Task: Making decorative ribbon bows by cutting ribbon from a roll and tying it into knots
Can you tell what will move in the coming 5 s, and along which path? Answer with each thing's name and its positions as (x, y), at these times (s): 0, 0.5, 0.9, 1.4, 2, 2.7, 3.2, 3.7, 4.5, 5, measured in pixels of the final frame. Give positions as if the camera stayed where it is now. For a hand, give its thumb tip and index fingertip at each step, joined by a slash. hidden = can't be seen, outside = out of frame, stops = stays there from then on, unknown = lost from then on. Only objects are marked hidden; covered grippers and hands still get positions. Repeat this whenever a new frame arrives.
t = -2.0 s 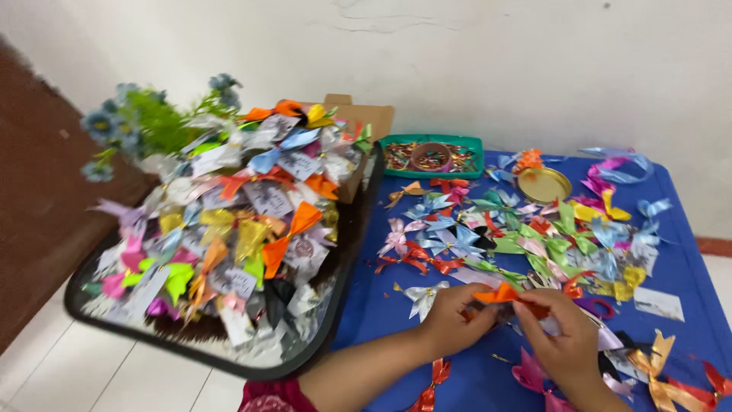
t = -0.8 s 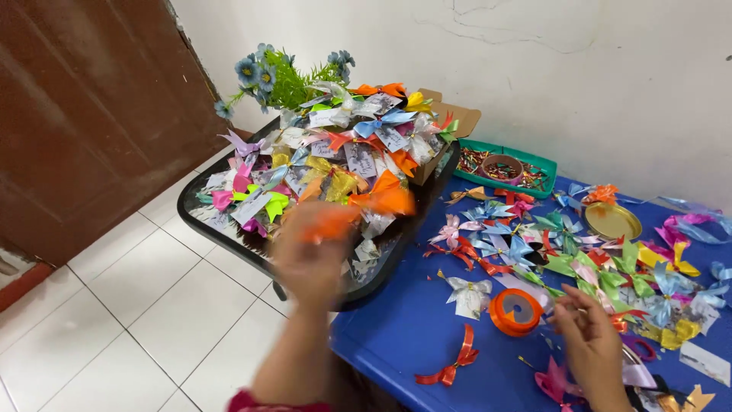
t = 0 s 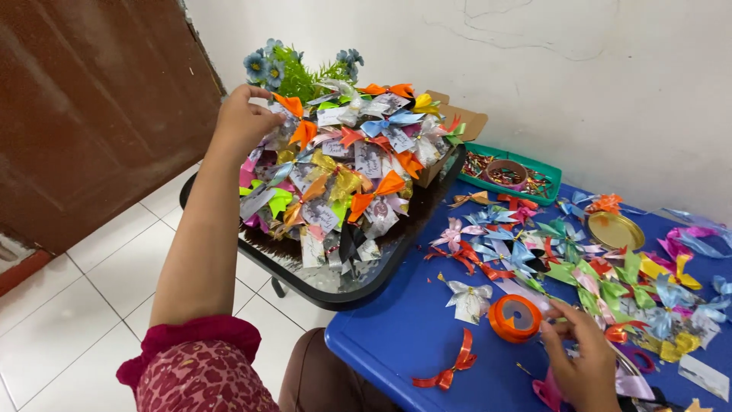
orange ribbon bow with gift tag: (286, 112) (295, 115) stops
roll of orange ribbon: (515, 317) (515, 317) (517, 317) (516, 316) (515, 309) (517, 307) (529, 302) (523, 312) (501, 299) (496, 321)
length of orange ribbon: hidden hidden hidden hidden hidden hidden hidden hidden (550, 289) (580, 312)
red ribbon bow: (452, 368) (452, 368) (452, 368) (470, 355) hidden hidden hidden hidden (518, 271) (518, 271)
left hand: (284, 116)/(270, 98) (296, 108)/(281, 104) (369, 176)/(349, 135) outside/(487, 381) (516, 316)/(522, 280) (520, 310)/(530, 291) (519, 304)/(525, 280) (524, 318)/(530, 293) (505, 285)/(509, 273) (514, 315)/(517, 300)
right hand: (545, 326)/(552, 298) (535, 330)/(540, 303) (536, 328)/(537, 309) (508, 345)/(521, 302) (520, 332)/(518, 309) (519, 333)/(523, 314) (532, 331)/(537, 308) (540, 324)/(563, 292) (601, 316)/(586, 306) (669, 318)/(656, 311)

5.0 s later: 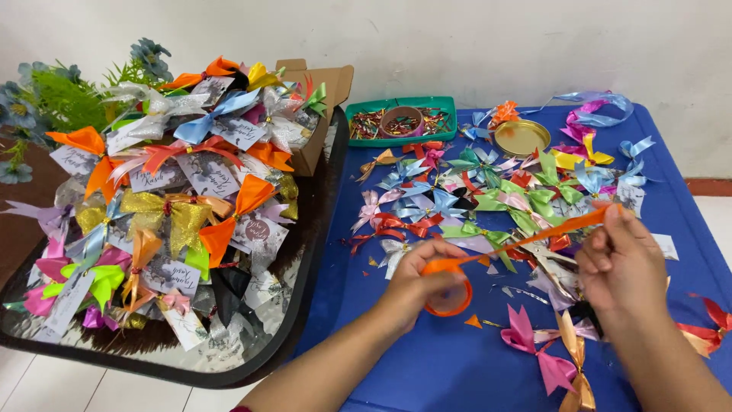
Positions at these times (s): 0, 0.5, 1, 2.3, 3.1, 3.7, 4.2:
roll of orange ribbon: (447, 291) (457, 312) (427, 286) (416, 273) (411, 270) stops
length of orange ribbon: (526, 240) (525, 239) (549, 242) (523, 247) (505, 190) (493, 191) (493, 192)
metal hole punch pliers: (549, 261) (549, 261) (549, 261) (549, 261) (547, 258) (534, 259) (534, 259)
left hand: (462, 276)/(459, 257) (480, 299)/(481, 300) (465, 274)/(457, 289) (439, 263)/(429, 275) (423, 237)/(420, 246) stops
right hand: (609, 207)/(594, 204) (612, 200)/(616, 206) (655, 198)/(679, 181) (648, 205)/(659, 190) (555, 298)/(578, 269) (627, 242)/(618, 232) (569, 282)/(583, 245)

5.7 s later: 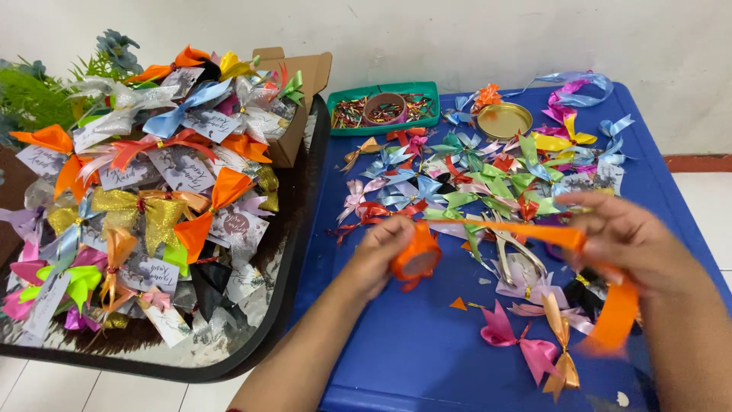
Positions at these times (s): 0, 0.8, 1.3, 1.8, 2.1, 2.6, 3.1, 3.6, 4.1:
roll of orange ribbon: (416, 259) (448, 292) (427, 279) (458, 280) (486, 281) stops
length of orange ribbon: (549, 235) (480, 224) (530, 221) (478, 296) (477, 230) (456, 221) (484, 186) (476, 246) (480, 255)
left hand: (412, 233)/(415, 235) (472, 284)/(472, 290) (454, 277)/(451, 284) (478, 290)/(499, 262) (420, 236)/(435, 223) (391, 226)/(389, 224) (390, 224)/(393, 230) (461, 270)/(456, 268) (479, 295)/(471, 287)
right hand: (580, 250)/(557, 202) (502, 229)/(492, 217) (558, 207)/(560, 178) (500, 301)/(476, 291) (546, 241)/(533, 219) (547, 224)/(547, 223) (577, 204)/(578, 232) (473, 278)/(466, 266) (481, 264)/(482, 252)

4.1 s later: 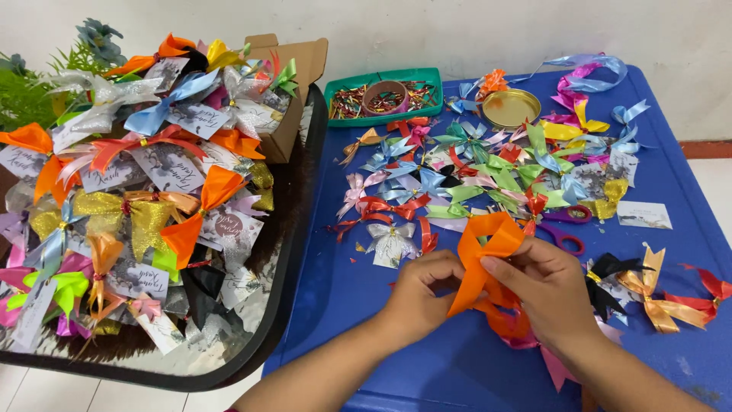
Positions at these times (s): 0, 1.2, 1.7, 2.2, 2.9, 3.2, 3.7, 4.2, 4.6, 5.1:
length of orange ribbon: (486, 254) (473, 259) (469, 253) (481, 256) (484, 276) (472, 280) (476, 281) (477, 279) (469, 272) (474, 272)
left hand: (485, 297)/(476, 288) (459, 268)/(456, 255) (463, 277)/(450, 271) (471, 280)/(451, 285) (473, 283)/(454, 285) (467, 286)/(464, 274) (469, 294)/(469, 281) (478, 300)/(478, 279) (457, 255)/(459, 262) (469, 268)/(462, 272)
right hand: (487, 263)/(488, 251) (472, 285)/(473, 268) (483, 267)/(494, 255) (502, 262)/(517, 229) (507, 260)/(494, 257) (481, 279)/(470, 275) (478, 280)/(474, 256) (483, 277)/(476, 271) (480, 276)/(474, 245) (488, 262)/(490, 251)

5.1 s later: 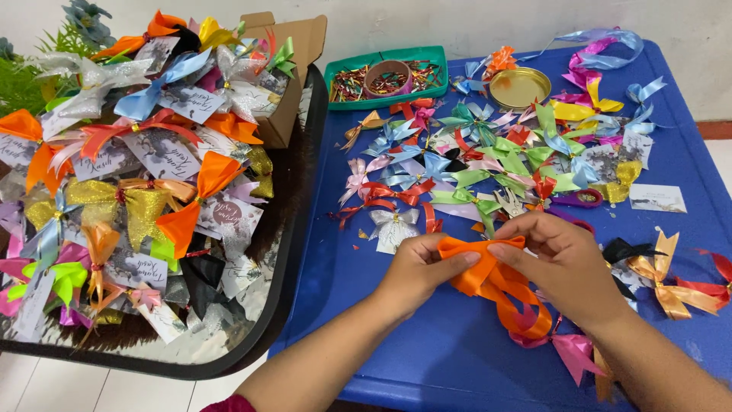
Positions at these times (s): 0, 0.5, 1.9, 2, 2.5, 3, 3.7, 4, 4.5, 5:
length of orange ribbon: (480, 261) (480, 267) (497, 250) (497, 249) (484, 257) (444, 228) (393, 201) (393, 183) (470, 229) (478, 248)
left hand: (474, 257)/(467, 261) (480, 264)/(476, 271) (485, 290)/(487, 266) (485, 295)/(486, 267) (483, 276)/(489, 268) (453, 232)/(452, 218) (396, 196)/(392, 185) (382, 201)/(379, 179) (476, 264)/(478, 243) (490, 283)/(488, 289)
right hand: (495, 250)/(497, 239) (488, 253)/(490, 251) (529, 225)/(536, 211) (521, 231)/(533, 212) (495, 256)/(500, 238) (476, 264)/(479, 253) (488, 264)/(481, 257) (490, 262)/(481, 257) (488, 261)/(478, 255) (487, 260)/(470, 269)

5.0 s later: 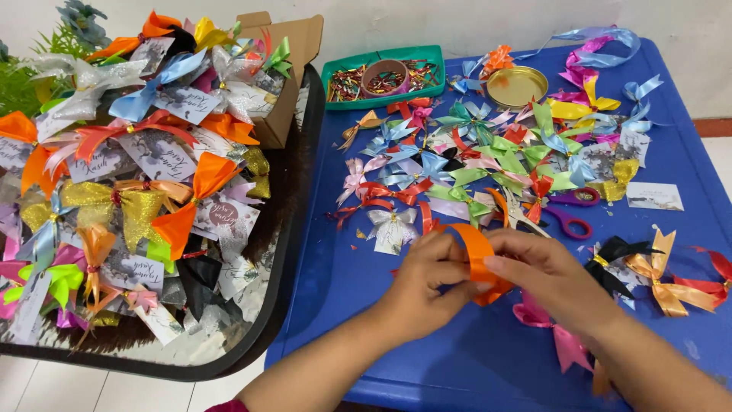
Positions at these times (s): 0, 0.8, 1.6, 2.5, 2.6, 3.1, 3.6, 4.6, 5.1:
length of orange ribbon: (476, 247) (596, 187) (506, 157) (501, 157) (489, 158) (484, 158) (478, 164) (496, 181) (500, 195)
purple-handled scissors: (565, 209) (565, 209) (565, 209) (565, 209) (580, 225) (595, 213) (694, 258) (480, 291) (489, 320)
left hand: (489, 283)/(486, 289) (445, 257)/(445, 254) (412, 229)/(392, 240) (413, 222)/(417, 224) (411, 219)/(419, 222) (404, 213)/(407, 216) (410, 210)/(418, 211) (449, 252)/(444, 210) (452, 283)/(458, 260)
right hand: (485, 259)/(469, 268) (688, 127)/(665, 128) (658, 144)/(715, 108) (578, 226)/(589, 205) (578, 229)/(589, 211) (592, 223)/(598, 186) (651, 243)/(576, 237) (484, 307)/(480, 316) (508, 339)/(486, 341)

